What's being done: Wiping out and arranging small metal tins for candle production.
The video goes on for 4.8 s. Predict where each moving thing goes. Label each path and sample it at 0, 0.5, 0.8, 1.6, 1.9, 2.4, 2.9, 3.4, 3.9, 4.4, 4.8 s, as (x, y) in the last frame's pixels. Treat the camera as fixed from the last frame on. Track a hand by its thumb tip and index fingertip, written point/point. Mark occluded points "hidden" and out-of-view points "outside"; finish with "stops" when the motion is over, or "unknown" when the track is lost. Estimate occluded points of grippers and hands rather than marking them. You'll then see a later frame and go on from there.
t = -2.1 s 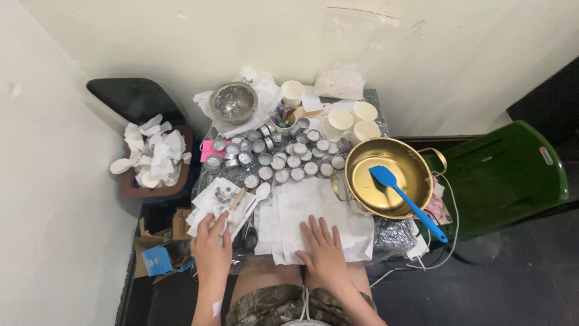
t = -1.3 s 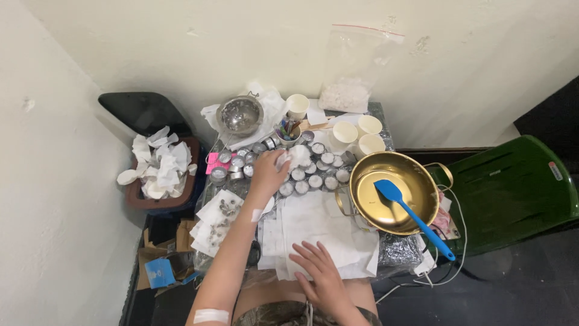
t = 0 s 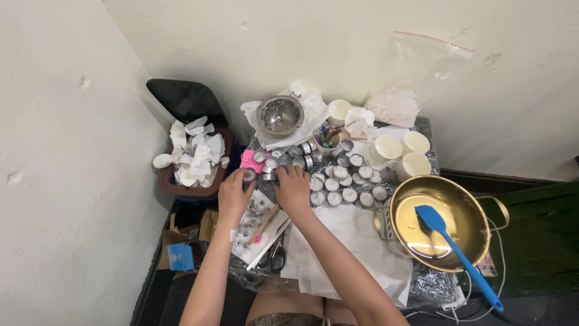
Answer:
small metal tin: hidden (291, 189) (337, 233) (357, 250) (365, 257) stops
small metal tin: hidden hidden hidden (313, 246) (298, 242) (311, 247) (317, 226) stops
small metal tin: (248, 175) (261, 198) (319, 231) (324, 245) (330, 246) (320, 258) stops
small metal tin: hidden hidden hidden hidden (309, 237) (345, 254) (349, 259) (339, 259) (344, 258) (337, 256) (336, 252)
left hand: (255, 183)/(248, 173) (271, 203)/(264, 194) (322, 241)/(313, 226) (323, 256)/(316, 237) (313, 249)/(309, 229) (320, 254)/(317, 240) (330, 254)/(333, 240) (326, 256)/(335, 256) (337, 266)/(340, 269) (329, 265)/(335, 261) (326, 260)/(330, 258)
right hand: (276, 185)/(277, 170) (290, 196)/(294, 190) (333, 241)/(335, 230) (337, 264)/(348, 245) (328, 261)/(336, 242) (349, 266)/(350, 244) (367, 259)/(342, 254) (352, 261)/(342, 260) (346, 273)/(364, 258) (349, 280)/(364, 264) (466, 243)/(480, 238)

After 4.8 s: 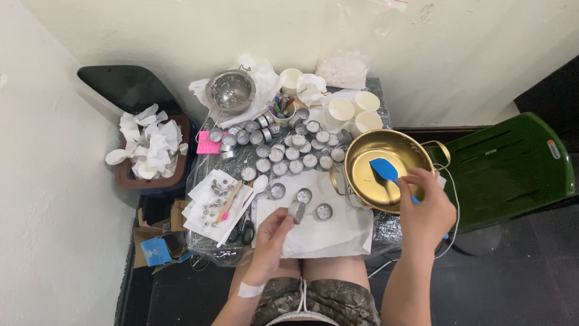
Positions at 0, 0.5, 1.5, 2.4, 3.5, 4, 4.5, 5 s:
small metal tin: (324, 212) (324, 212) (318, 180) (314, 195) stops
small metal tin: (298, 211) (299, 180) hidden hidden (291, 211) (285, 215) (289, 214) (288, 207)
small metal tin: hidden hidden hidden hidden (299, 206) (311, 207) (315, 208) (318, 206)
left hand: (288, 220)/(293, 217) (299, 189)/(295, 182) (294, 211)/(290, 202) (250, 174)/(249, 163) (290, 225)/(293, 187) (278, 209)/(288, 207) (281, 212)/(289, 210) (284, 217)/(288, 208)
right hand: (406, 178)/(416, 170) (414, 184)/(431, 160) (311, 204)/(309, 186) (305, 211)/(303, 201) (309, 214)/(306, 209) (328, 205)/(309, 206) (330, 205)/(311, 206) (333, 207)/(318, 206)

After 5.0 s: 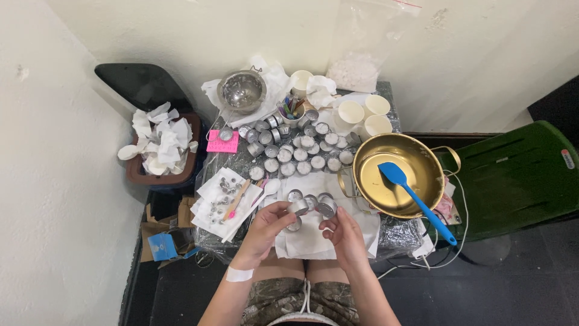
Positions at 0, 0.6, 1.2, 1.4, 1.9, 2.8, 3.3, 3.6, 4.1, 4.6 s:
small metal tin: (325, 199) (325, 199) (322, 189) (323, 188) (323, 191) (331, 193) stops
small metal tin: (295, 197) (295, 197) (295, 197) (295, 197) (302, 191) (308, 184) stops
small metal tin: (293, 224) (293, 224) (293, 224) (299, 222) (298, 223) hidden hidden (308, 224) stops
small metal tin: (298, 207) (280, 215) (289, 204) (290, 205) hidden hidden hidden (303, 207) stops
small metal tin: (327, 208) (330, 214) hidden hidden hidden (332, 202) (333, 205) (344, 207) stops
left hand: (293, 218)/(297, 208) (285, 226)/(283, 218) (299, 221)/(295, 203) (303, 233)/(295, 203) (305, 228)/(301, 199) (314, 217)/(306, 202) (316, 222)/(311, 204) (316, 238)/(327, 225) (333, 257)/(336, 242) (378, 257)/(387, 243)
right hand: (342, 210)/(327, 208) (330, 239)/(334, 235) (312, 223)/(314, 202) (312, 215)/(306, 194) (312, 214)/(311, 196) (321, 224)/(328, 205) (323, 231)/(329, 211) (345, 248)/(335, 230) (343, 264)/(339, 248) (402, 269)/(393, 253)

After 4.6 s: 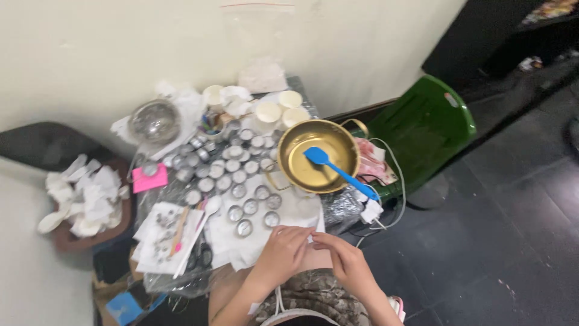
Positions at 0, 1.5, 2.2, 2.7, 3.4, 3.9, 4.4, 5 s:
small metal tin: (243, 228) (243, 228) (243, 228) (243, 228) (243, 228) (259, 233) (262, 240) (266, 240)
white tissue sheet: hidden (399, 167) (435, 149) (366, 247) (271, 267) (303, 268) (298, 241) (283, 264)
left hand: (306, 244)/(312, 228) (406, 229)/(402, 203) (414, 257)/(407, 223) (346, 246)/(345, 212) (281, 276)/(279, 256) (262, 246)/(254, 236) (255, 253)/(261, 247) (274, 264)/(269, 259)
right hand: (329, 248)/(318, 236) (405, 154)/(407, 154) (462, 143)/(462, 143) (391, 243)/(382, 235) (272, 298)/(272, 249) (316, 247)/(305, 250) (311, 237)/(308, 228) (279, 256)/(274, 239)

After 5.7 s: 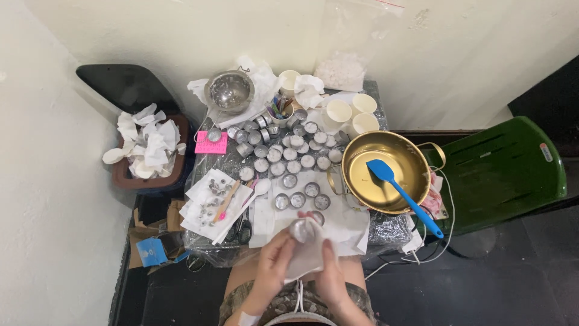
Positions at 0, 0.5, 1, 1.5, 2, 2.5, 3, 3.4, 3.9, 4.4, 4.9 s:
small metal tin: (289, 181) (289, 181) (289, 181) (289, 181) (289, 181) (289, 181) (289, 181) (289, 181) (289, 181) (298, 196) (303, 235)
small metal tin: (302, 230) (300, 242) (287, 216) stops
small metal tin: (281, 202) (281, 202) (281, 202) (279, 199) (304, 244) (311, 240) (292, 235) (275, 231) (280, 197) stops
white tissue sheet: (308, 251) (310, 248) (319, 264) (314, 260) (312, 254) (316, 237) (308, 264) (302, 268) (331, 260) (320, 253) (313, 240)
left hand: (289, 242)/(297, 235) (298, 257)/(296, 252) (293, 224)/(283, 206) (285, 216)/(281, 211) (315, 252)/(311, 246) (316, 253)/(315, 250) (305, 254)/(305, 245) (291, 228)/(289, 223) (284, 197)/(287, 189) (290, 200)/(292, 196) (305, 238)/(309, 234)
right hand: (328, 241)/(313, 223) (305, 249)/(304, 232) (335, 252)/(330, 232) (335, 256)/(327, 234) (325, 237)/(314, 219) (324, 247)/(323, 229) (311, 254)/(313, 230) (317, 252)/(314, 241) (351, 240)/(348, 232) (343, 240)/(341, 229) (316, 244)/(320, 217)

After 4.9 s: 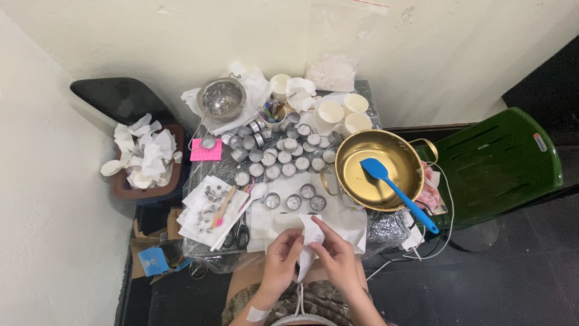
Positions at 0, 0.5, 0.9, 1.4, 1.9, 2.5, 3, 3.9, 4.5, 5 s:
small metal tin: (308, 191) (308, 191) (308, 191) (308, 191) (308, 191) (304, 190) (303, 201) (313, 232) (309, 245) (300, 245)
small metal tin: (299, 237) (302, 238) (304, 239) (286, 204) (288, 188) stops
white tissue sheet: (308, 243) (315, 264) (311, 260) (319, 266) (325, 263) (324, 265) (317, 263) (309, 261) (310, 265) (320, 266)
left hand: (301, 240)/(305, 236) (308, 252)/(306, 246) (304, 253)/(304, 246) (291, 216)/(287, 210) (297, 200)/(299, 194) (298, 194)/(301, 189) (302, 207)/(299, 198) (320, 246)/(310, 209) (319, 256)/(313, 231) (314, 253)/(307, 232)
right hand: (311, 246)/(315, 219) (317, 251)/(315, 228) (315, 247)/(312, 233) (326, 241)/(322, 238) (338, 240)/(331, 235) (334, 241)/(328, 238) (331, 240)/(328, 232) (328, 227)/(316, 220) (322, 236)/(312, 230) (325, 244)/(327, 244)

